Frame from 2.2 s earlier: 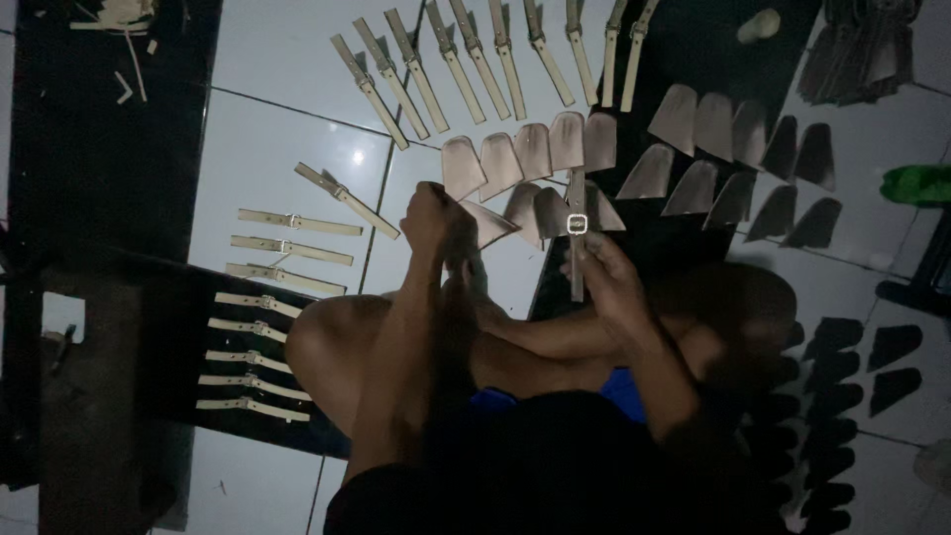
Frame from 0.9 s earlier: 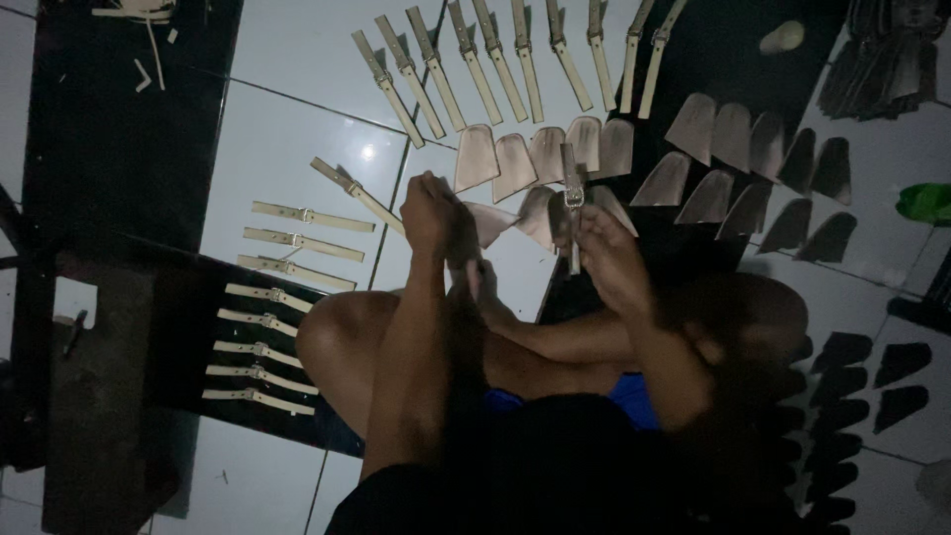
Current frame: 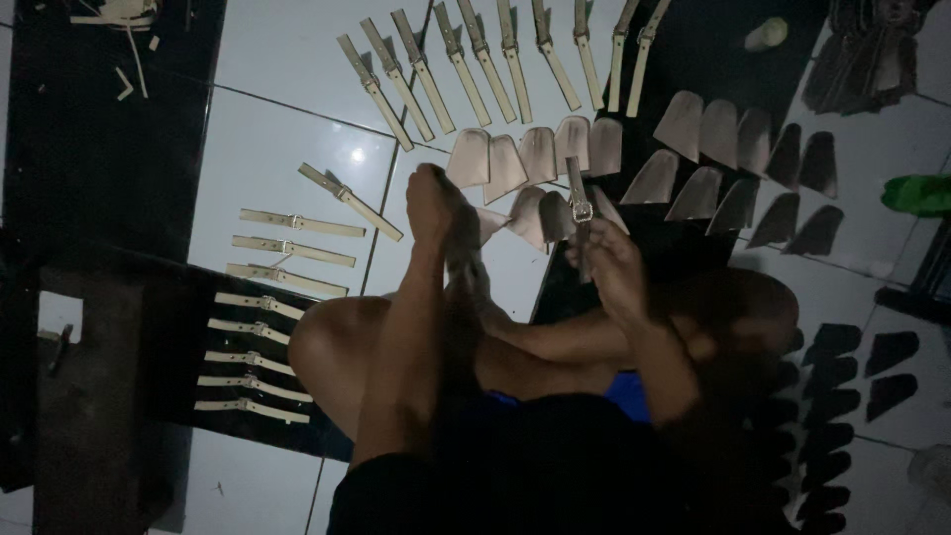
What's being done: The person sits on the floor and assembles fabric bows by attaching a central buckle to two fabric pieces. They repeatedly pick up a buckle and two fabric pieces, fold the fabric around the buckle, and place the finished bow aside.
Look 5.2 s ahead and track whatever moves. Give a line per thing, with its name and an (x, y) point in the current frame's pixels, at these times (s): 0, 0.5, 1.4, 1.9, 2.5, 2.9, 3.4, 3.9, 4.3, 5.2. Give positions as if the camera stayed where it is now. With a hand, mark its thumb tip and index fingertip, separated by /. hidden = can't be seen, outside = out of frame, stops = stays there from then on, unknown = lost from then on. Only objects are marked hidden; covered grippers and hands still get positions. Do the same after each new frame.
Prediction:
beige strap with buckle: (581, 214) (595, 212) (605, 267) (585, 314) (578, 318) stops
pinkish fabric piece: (468, 158) (481, 171) (543, 245) (564, 269) stops
left hand: (444, 184)/(441, 177) (454, 182)/(444, 179) (519, 263)/(522, 233) (537, 274)/(554, 243) (546, 267)/(570, 245) (539, 259)/(556, 236) (535, 253)/(552, 225) (529, 255)/(548, 228) (531, 257)/(547, 224) (556, 275)/(550, 231)
right hand: (587, 246)/(575, 224) (595, 241)/(591, 222) (606, 287)/(593, 274) (593, 335)/(582, 320) (587, 338)/(578, 321) (587, 338)/(586, 320) stops

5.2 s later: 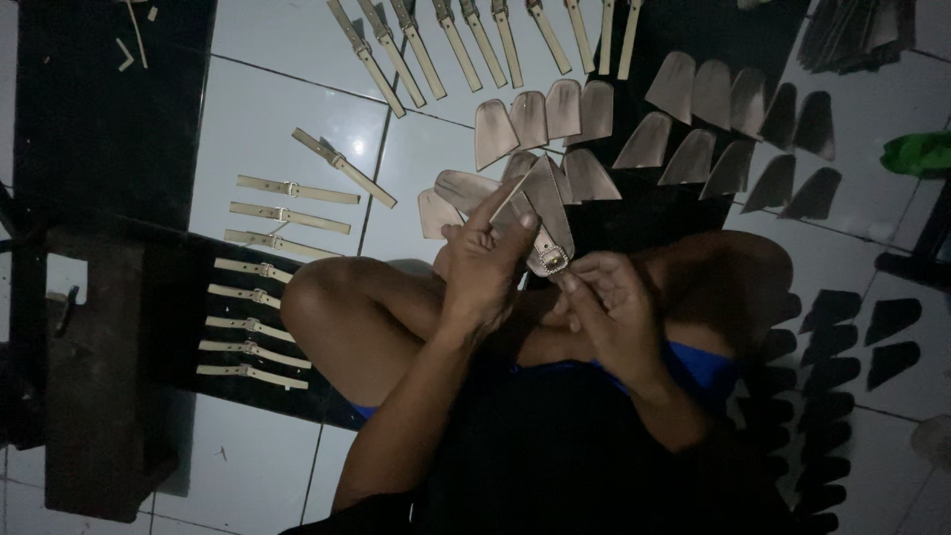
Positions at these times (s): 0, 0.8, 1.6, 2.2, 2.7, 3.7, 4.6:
beige strap with buckle: (553, 260) (552, 260) (559, 257) (561, 265) (554, 273) (470, 232) (553, 256)
pinkish fabric piece: (539, 215) (540, 215) (555, 219) (540, 240) (525, 247) (431, 227) (504, 249)
pinkish fabric piece: (591, 177) (591, 177) (591, 177) (591, 177) (591, 177) (597, 194) (639, 255)
left hand: (532, 219)/(528, 182) (529, 219)/(530, 186) (546, 229)/(549, 208) (532, 229)/(538, 235) (538, 259)/(542, 263) (458, 236)/(460, 224) (552, 268)/(541, 234)
right hand: (567, 283)/(569, 265) (567, 283)/(571, 267) (564, 268)/(557, 271) (566, 272)/(563, 271) (555, 280)/(548, 274) (610, 200)/(616, 197) (645, 265)/(659, 226)

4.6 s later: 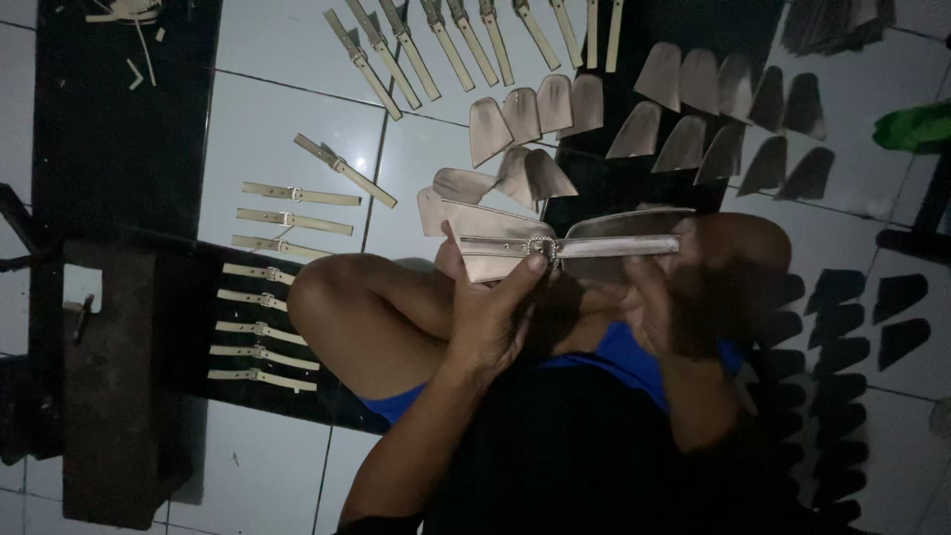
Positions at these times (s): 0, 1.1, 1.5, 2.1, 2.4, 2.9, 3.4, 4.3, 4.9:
beige strap with buckle: (542, 248) (534, 241) (523, 235) (514, 237) (518, 243) (510, 234) (527, 224) (483, 241) (358, 120)
pinkish fabric piece: (493, 242) (489, 236) (480, 232) (470, 233) (476, 236) (471, 227) (482, 222) (441, 231) (334, 112)
pinkish fabric piece: (624, 242) (608, 240) (600, 232) (591, 233) (594, 235) (582, 223) (583, 211) (540, 235) (407, 125)
left hand: (540, 257)/(529, 227) (542, 248)/(534, 225) (540, 239)/(528, 221) (529, 238)/(520, 228) (541, 245)/(523, 220) (535, 232)/(526, 219) (503, 222)/(495, 208) (437, 236)/(450, 234) (304, 143)/(276, 134)
right hand: (633, 253)/(643, 215) (618, 249)/(618, 214) (611, 249)/(611, 202) (613, 239)/(595, 222) (612, 240)/(602, 225) (581, 233)/(571, 230) (611, 205)/(593, 207) (570, 237)/(562, 236) (411, 132)/(410, 126)

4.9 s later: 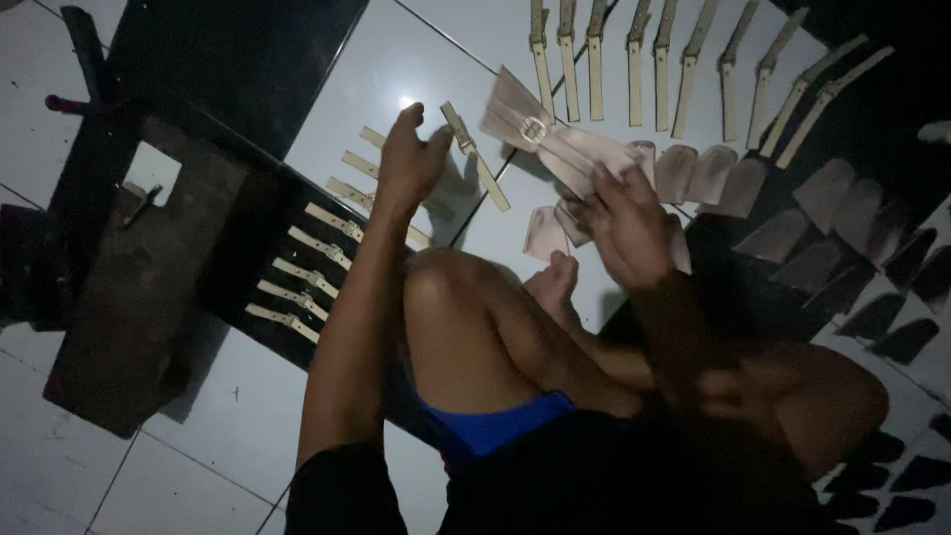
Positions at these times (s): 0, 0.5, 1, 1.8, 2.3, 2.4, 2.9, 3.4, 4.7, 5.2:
beige strap with buckle: (532, 131) (493, 108) stops
pinkish fabric piece: (513, 114) (476, 89) stops
pinkish fabric piece: (591, 160) (532, 133) stops
beige strap with buckle: (468, 149) (512, 185) (694, 299) (712, 321) (725, 321) (734, 317) (720, 324) (711, 374) (697, 345) (701, 346)
pinkish fabric piece: (639, 160) (639, 160) (639, 160) (634, 172) (657, 190) (663, 232) (706, 321) (713, 334) (705, 308) (707, 307)
left hand: (452, 126)/(418, 101) (489, 169)/(489, 152) (605, 223)/(595, 200) (612, 195)/(594, 184) (641, 193)/(630, 192) (657, 208)/(653, 209) (708, 313)/(711, 281) (691, 309)/(712, 297) (700, 295)/(703, 279) (700, 298)/(696, 277)
right hand: (597, 172)/(589, 160) (573, 237)/(570, 218) (696, 300)/(681, 291) (723, 324)/(706, 320) (732, 331)/(717, 324) (738, 325)/(726, 315) (721, 340)/(718, 323) (733, 391)/(718, 368) (720, 390)/(718, 368) (729, 395)/(719, 364)

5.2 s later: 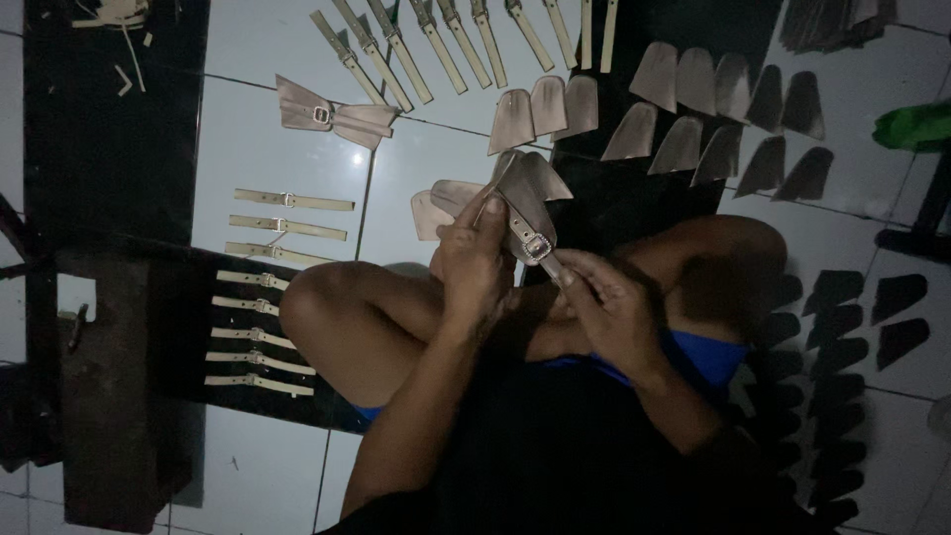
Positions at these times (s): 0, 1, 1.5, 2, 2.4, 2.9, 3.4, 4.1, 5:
beige strap with buckle: (538, 247) (529, 252) (532, 256) (550, 268) (530, 292) (442, 233) (463, 222) (514, 240) (515, 242)
pinkish fabric piece: (520, 210) (515, 212) (520, 217) (528, 243) (508, 270) (404, 231) (419, 222) (468, 236) (466, 237)
pinkish fabric piece: (547, 177) (547, 177) (547, 177) (547, 177) (547, 177) (547, 176) (585, 215) (592, 233) (594, 239)
left hand: (493, 200)/(510, 188) (490, 203)/(491, 190) (501, 204)/(498, 192) (528, 250)/(529, 253) (488, 272)/(493, 264) (421, 239)/(419, 222) (456, 230)/(448, 206) (510, 245)/(509, 229) (514, 245)/(512, 234)
right hand: (562, 278)/(551, 255) (557, 279)/(549, 259) (535, 262)/(532, 265) (544, 273)/(541, 272) (523, 291)/(523, 290) (552, 191)/(580, 168) (594, 229)/(597, 211) (599, 242)/(596, 237) (599, 251)/(590, 247)

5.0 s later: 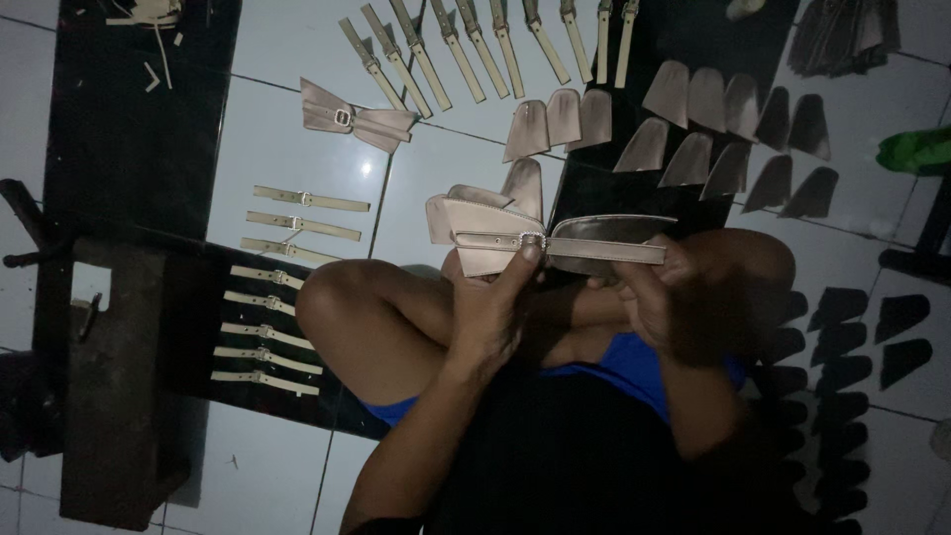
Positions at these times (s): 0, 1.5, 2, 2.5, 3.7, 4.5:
beige strap with buckle: (532, 244) (516, 251) (514, 253) (507, 234) (330, 133) (330, 133)
pinkish fabric piece: (486, 238) (473, 246) (470, 245) (459, 233) (304, 128) (304, 128)
pinkish fabric piece: (608, 244) (592, 249) (590, 243) (570, 224) (369, 138) (369, 138)
beige strap with buckle: (306, 198) (306, 198) (306, 198) (306, 198) (306, 198) (527, 258)
left hand: (534, 246)/(531, 235) (540, 253)/(534, 246) (537, 249)/(524, 244) (500, 233)/(497, 222) (250, 206)/(232, 193) (500, 218)/(510, 198)
right hand: (613, 255)/(603, 252) (601, 253)/(589, 241) (585, 248)/(574, 244) (600, 220)/(594, 225) (459, 197)/(468, 183) (544, 263)/(534, 262)

